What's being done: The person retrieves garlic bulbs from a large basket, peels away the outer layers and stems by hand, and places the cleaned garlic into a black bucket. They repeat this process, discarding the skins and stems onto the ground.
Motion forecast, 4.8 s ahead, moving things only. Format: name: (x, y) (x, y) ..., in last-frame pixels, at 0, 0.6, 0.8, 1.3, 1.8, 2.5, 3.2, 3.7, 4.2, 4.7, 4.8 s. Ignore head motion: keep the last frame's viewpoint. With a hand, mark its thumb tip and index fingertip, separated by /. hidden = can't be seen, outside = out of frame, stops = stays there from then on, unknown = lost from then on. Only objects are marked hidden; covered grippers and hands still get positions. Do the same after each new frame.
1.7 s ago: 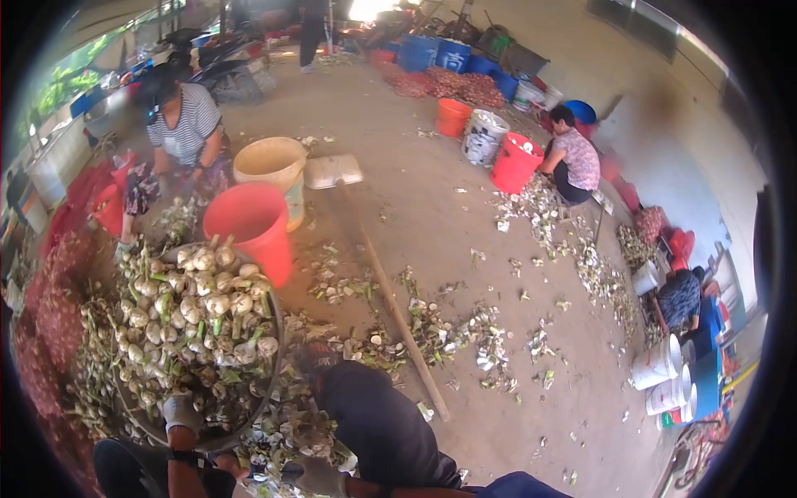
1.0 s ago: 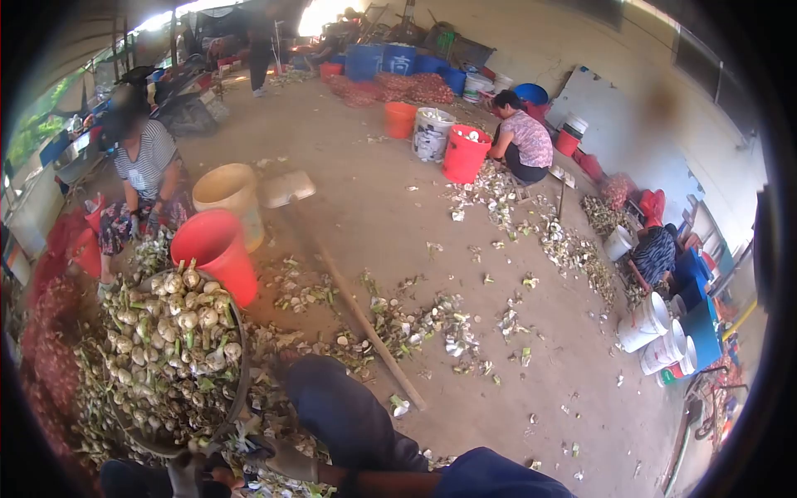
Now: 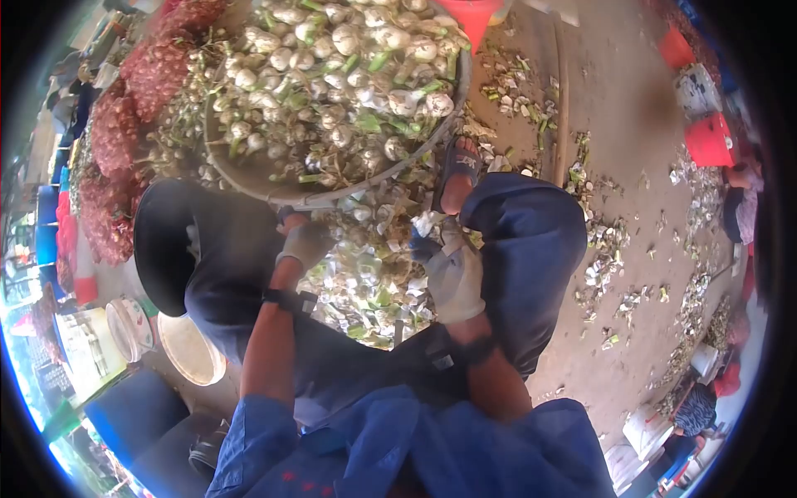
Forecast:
garlic bulb with green stem: hidden hidden hidden (384, 253) (374, 306) (378, 346) (394, 318) (375, 344) (376, 360) (313, 386) (296, 368)
small blue-handled knife: (423, 247) (403, 217) (411, 223) hidden hidden (421, 316) (441, 291) hidden hidden hidden hidden
left hand: (331, 239)/(326, 234) (364, 229)/(358, 228) (369, 224)/(363, 226) (388, 278)/(376, 243) (386, 321)/(371, 280) (385, 360)/(383, 307) (379, 332)/(367, 279) (339, 312)/(386, 305) (383, 353)/(364, 325) (284, 350)/(307, 330) (275, 332)/(285, 308)
right hand: (451, 234)/(440, 220) (416, 219)/(413, 214) (412, 221)/(408, 219) (412, 236)/(404, 238) (384, 293)/(381, 284) (395, 318)/(398, 306) (420, 292)/(415, 276) (419, 324)/(416, 298) (410, 342)/(399, 325) (398, 350)/(396, 319) (389, 361)/(387, 333)

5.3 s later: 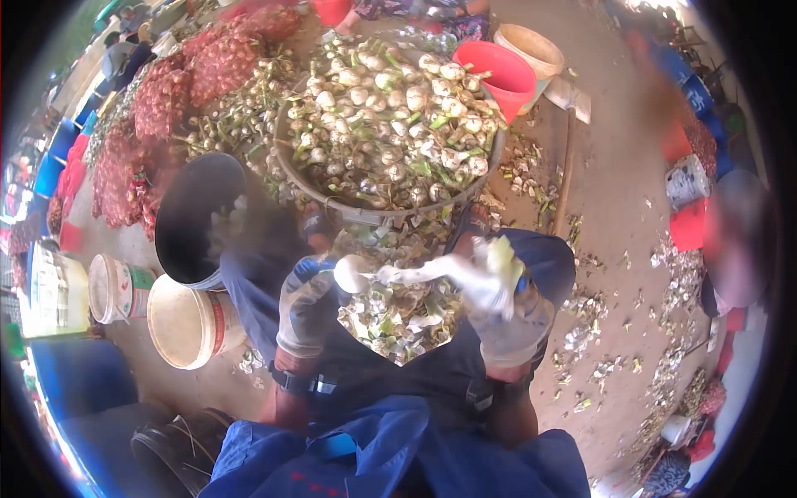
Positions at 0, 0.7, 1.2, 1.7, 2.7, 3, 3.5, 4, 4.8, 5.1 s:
garlic bulb with green stem: (352, 273) (139, 324) hidden hidden hidden hidden hidden hidden hidden hidden
garlic bulb with green stem: hidden hidden hidden (402, 156) (412, 291) (416, 298) (427, 307) (423, 283) (430, 298) (413, 319)
small blue-handled knife: (521, 286) (422, 289) (423, 289) (424, 273) (443, 285) (449, 289) (458, 297) (455, 285) hidden hidden
left hand: (319, 280)/(330, 262) (156, 325)/(165, 302) (349, 167)/(353, 162) (403, 151)/(402, 145) (414, 311)/(407, 278) (418, 316)/(412, 283) (422, 316)/(420, 288) (421, 294)/(410, 271) (408, 287)/(410, 281) (421, 319)/(410, 300)
right hand: (470, 291)/(492, 269) (406, 296)/(402, 292) (417, 292)/(412, 284) (421, 276)/(415, 271) (435, 281)/(430, 278) (426, 290)/(427, 289) (443, 291)/(447, 287) (444, 285)/(442, 280) (467, 304)/(466, 291) (460, 310)/(449, 299)

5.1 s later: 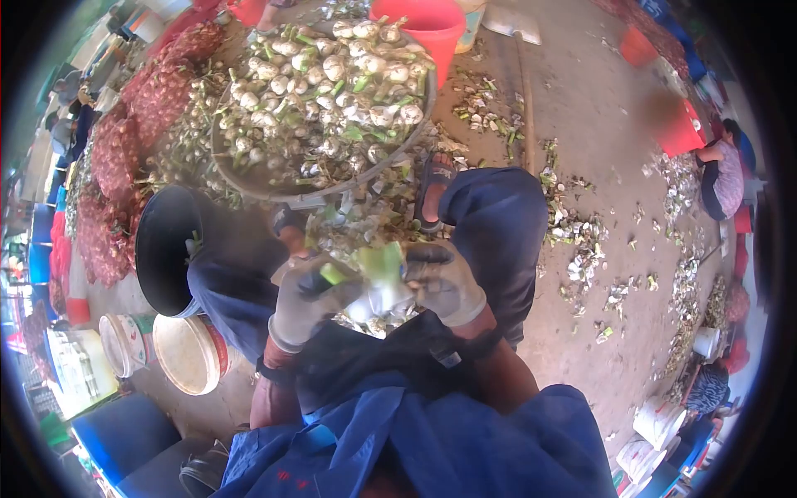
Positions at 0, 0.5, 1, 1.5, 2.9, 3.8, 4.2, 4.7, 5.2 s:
garlic bulb with green stem: (355, 296) (292, 280) (275, 278) (193, 264) hidden hidden hidden hidden hidden
garlic bulb with green stem: hidden hidden hidden hidden (290, 213) (346, 272) (344, 275) (343, 280) (340, 283)
small blue-handled knife: hidden hidden (345, 270) (357, 253) (388, 245) (381, 255) (377, 260) (376, 269) (371, 270)
left hand: (359, 296)/(348, 277) (266, 282)/(271, 258) (250, 294)/(250, 276) (184, 294)/(182, 281) (293, 201)/(287, 178) (350, 289)/(338, 265) (356, 294)/(340, 270) (351, 299)/(345, 270) (355, 308)/(349, 275)
right hand: (404, 275)/(392, 265) (418, 302)/(410, 278) (337, 289)/(338, 267) (354, 275)/(346, 258) (373, 250)/(373, 243) (365, 258)/(366, 256) (360, 263)/(359, 256) (362, 271)/(363, 257) (355, 276)/(360, 255)

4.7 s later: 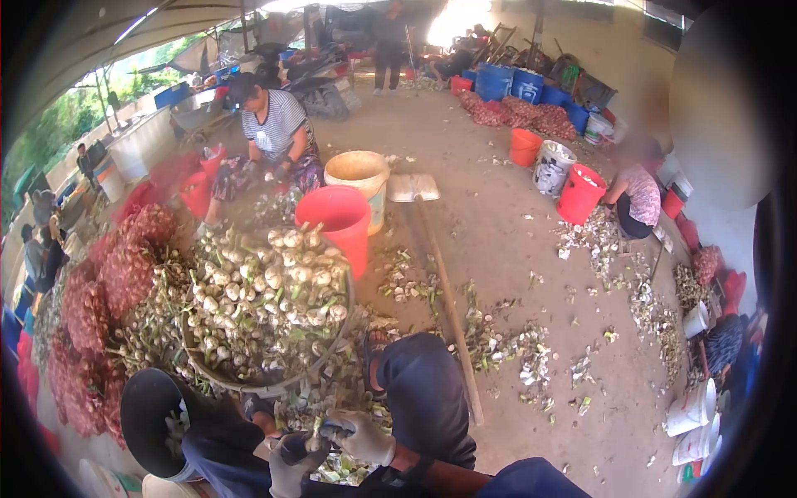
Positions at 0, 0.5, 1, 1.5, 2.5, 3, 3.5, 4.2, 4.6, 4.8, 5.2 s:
garlic bulb with green stem: (313, 443) (310, 445) (317, 451) (323, 431) (323, 450) (279, 463) (260, 432) outside hidden hidden hidden
small blue-handled knife: (334, 431) (330, 432) (339, 424) (352, 415) hidden hidden hidden (333, 443) (309, 434) (316, 440) (326, 438)
left hand: (320, 453)/(311, 435) (324, 458)/(314, 438) (298, 454)/(320, 441) (319, 438)/(310, 426) (318, 450)/(313, 437) (264, 449)/(268, 434) (244, 441)/(247, 425) outside (301, 456)/(296, 441) (319, 452)/(315, 443) (320, 453)/(319, 441)
right hand: (324, 434)/(322, 424) (319, 437)/(320, 423) (326, 431)/(323, 427) (339, 420)/(334, 412) (344, 429)/(335, 425) (333, 461)/(329, 437) (342, 429)/(334, 428) (327, 448)/(326, 446) (312, 432)/(295, 427) (316, 437)/(301, 433) (329, 433)/(310, 433)

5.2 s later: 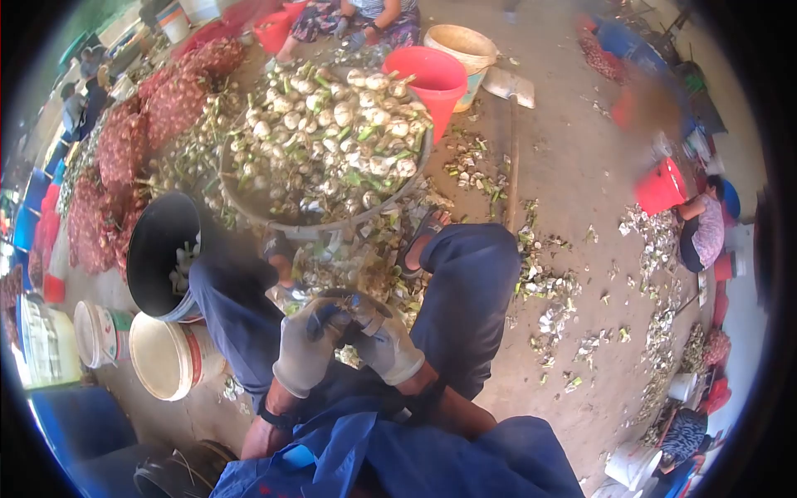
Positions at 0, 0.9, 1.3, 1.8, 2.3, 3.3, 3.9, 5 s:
small blue-handled knife: (354, 305) (355, 310) (362, 298) (370, 302) (374, 305) hidden hidden hidden
left hand: (338, 322)/(343, 306) (343, 321)/(343, 302) (327, 304)/(324, 302) (270, 326)/(287, 299) (275, 314)/(287, 296) (323, 94)/(316, 88) (358, 75)/(351, 59) (359, 86)/(357, 86)
right hand: (360, 301)/(337, 294) (359, 309)/(340, 301) (406, 290)/(360, 273) (455, 303)/(384, 284) (441, 309)/(381, 300) (425, 86)/(431, 94) (394, 84)/(403, 85) (371, 83)/(373, 87)

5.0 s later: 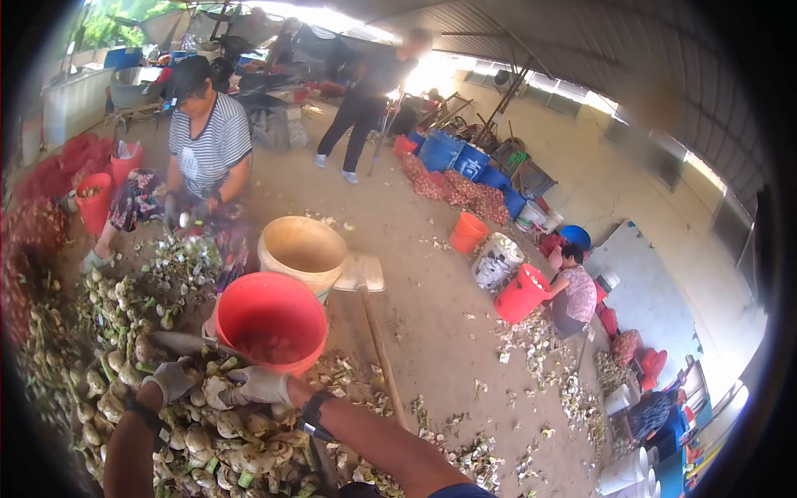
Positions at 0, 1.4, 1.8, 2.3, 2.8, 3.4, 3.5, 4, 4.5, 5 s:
left hand: (198, 373)/(193, 363) outside unknown
right hand: (221, 399)/(221, 386) outside outside unknown

